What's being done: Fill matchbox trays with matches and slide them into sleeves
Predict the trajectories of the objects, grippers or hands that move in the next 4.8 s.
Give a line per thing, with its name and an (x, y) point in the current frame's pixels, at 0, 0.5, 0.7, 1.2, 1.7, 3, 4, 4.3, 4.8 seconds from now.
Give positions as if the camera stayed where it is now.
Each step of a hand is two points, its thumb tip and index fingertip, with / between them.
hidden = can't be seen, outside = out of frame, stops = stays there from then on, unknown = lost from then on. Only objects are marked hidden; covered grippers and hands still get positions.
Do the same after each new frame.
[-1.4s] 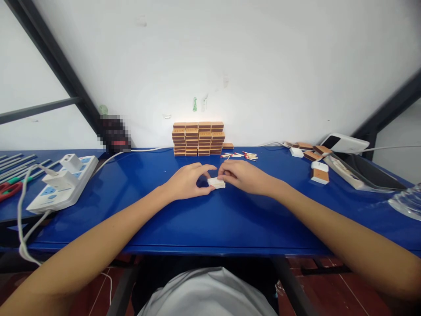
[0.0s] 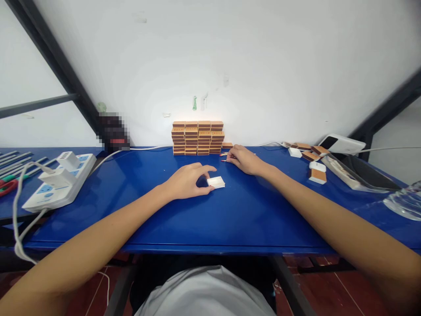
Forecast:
red-tipped matchstick: (226, 161) (214, 179) (214, 179) (214, 181) hidden hidden hidden hidden hidden
red-tipped matchstick: hidden hidden hidden hidden (236, 158) (213, 179) hidden hidden hidden
red-tipped matchstick: hidden hidden hidden hidden hidden hidden (226, 161) (213, 182) hidden
left hand: (213, 189)/(218, 172) (211, 186)/(216, 166) (211, 186)/(217, 166) (210, 187)/(217, 166) (212, 187)/(217, 168) (210, 182)/(215, 165) (210, 184)/(216, 164) (210, 184)/(215, 160) (210, 185)/(216, 164)
right hand: (227, 159)/(228, 161) (217, 177)/(218, 180) (219, 176)/(219, 178) (220, 180)/(221, 184) (236, 158)/(232, 157) (216, 177)/(217, 181) (229, 160)/(229, 164) (214, 179)/(215, 182) (252, 160)/(256, 160)

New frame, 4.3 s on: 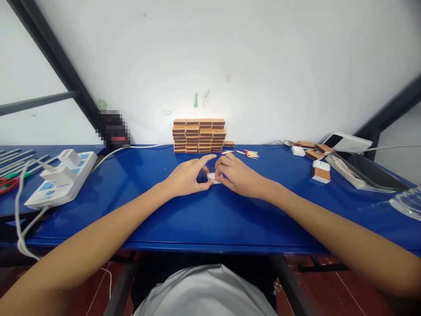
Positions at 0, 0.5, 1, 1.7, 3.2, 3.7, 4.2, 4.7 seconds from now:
red-tipped matchstick: hidden (254, 158) (254, 158) (252, 157) (237, 159) (216, 179) hidden hidden
right hand: (216, 177)/(216, 180) (254, 158)/(258, 159) (258, 157)/(256, 159) (256, 157)/(256, 159) (239, 159)/(242, 162) (225, 168)/(227, 171) (256, 156)/(257, 158) (255, 156)/(257, 159)

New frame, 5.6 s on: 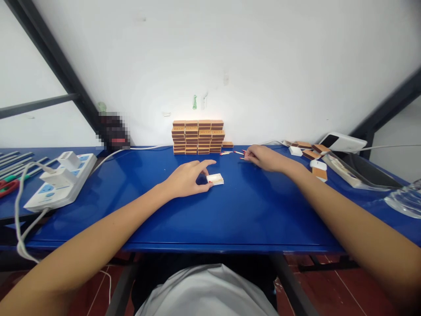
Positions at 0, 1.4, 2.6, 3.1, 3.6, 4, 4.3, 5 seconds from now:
red-tipped matchstick: hidden (250, 157) (246, 157) (214, 180) hidden hidden hidden hidden
right hand: (245, 158)/(248, 161) (254, 157)/(254, 159) (243, 157)/(250, 161) (217, 179)/(219, 182) (235, 156)/(228, 150) (229, 157)/(228, 157) (231, 157)/(232, 160) (230, 160)/(233, 163)

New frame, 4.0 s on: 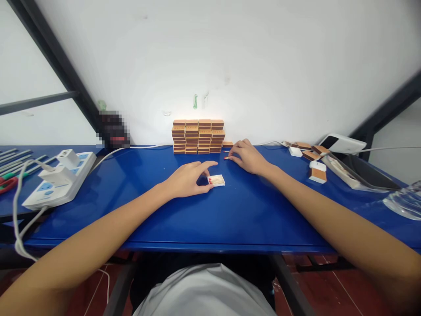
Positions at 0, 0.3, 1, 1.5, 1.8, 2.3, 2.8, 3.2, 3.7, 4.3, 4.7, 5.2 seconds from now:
red-tipped matchstick: hidden hidden (229, 162) (229, 162) (230, 164) (229, 163) (223, 166) (216, 180) hidden hidden hidden hidden
right hand: (229, 157)/(228, 157) (231, 157)/(231, 160) (229, 160)/(233, 163) (231, 162)/(233, 165) (232, 162)/(234, 165) (231, 163)/(232, 165) (224, 165)/(225, 168) (220, 172)/(221, 173) (232, 161)/(232, 162) stops

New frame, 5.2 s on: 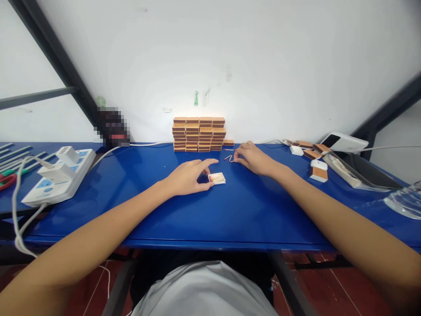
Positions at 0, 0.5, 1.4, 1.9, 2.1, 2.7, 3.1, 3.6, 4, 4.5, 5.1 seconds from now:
red-tipped matchstick: hidden hidden hidden hidden hidden (238, 151) (235, 154) (235, 157) (220, 166) hidden hidden
left hand: (211, 184)/(220, 163) (211, 184)/(220, 164) (210, 183)/(219, 163) (210, 184)/(219, 162) (210, 182)/(218, 162) (210, 183)/(218, 162) (210, 183)/(218, 162) (210, 183)/(218, 162) (209, 183)/(218, 161) (210, 183)/(215, 169) (211, 183)/(211, 182)
right hand: (235, 159)/(235, 162) (234, 158)/(234, 162) (229, 155)/(226, 153) (227, 157)/(228, 160) (225, 159)/(226, 161) (238, 148)/(238, 150) (235, 152)/(238, 155) (237, 155)/(238, 157) (225, 162)/(226, 166) (233, 154)/(232, 157) (248, 154)/(250, 156)

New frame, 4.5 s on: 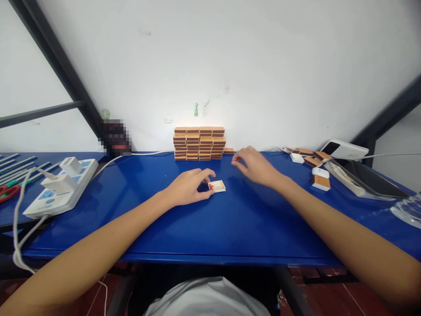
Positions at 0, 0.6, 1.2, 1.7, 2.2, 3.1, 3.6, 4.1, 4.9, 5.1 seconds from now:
red-tipped matchstick: hidden (249, 163) (249, 164) (229, 168) (217, 187) hidden hidden hidden hidden hidden
red-tipped matchstick: hidden hidden hidden hidden (250, 163) (249, 164) (248, 164) (247, 163) (219, 184) (219, 185)
left hand: (211, 192)/(216, 179) (213, 193)/(212, 191) (212, 193)/(212, 188) (212, 192)/(213, 190) (212, 193)/(211, 183) (213, 192)/(215, 187) (213, 193)/(218, 178) (213, 192)/(218, 176) (213, 193)/(211, 190) (213, 192)/(212, 190)
right hand: (234, 163)/(233, 166) (249, 163)/(251, 164) (250, 164)/(253, 169) (232, 168)/(235, 172) (220, 186)/(222, 188) (247, 164)/(254, 166) (248, 166)/(253, 167) (246, 165)/(254, 167) (224, 185)/(226, 186) (224, 186)/(228, 188)

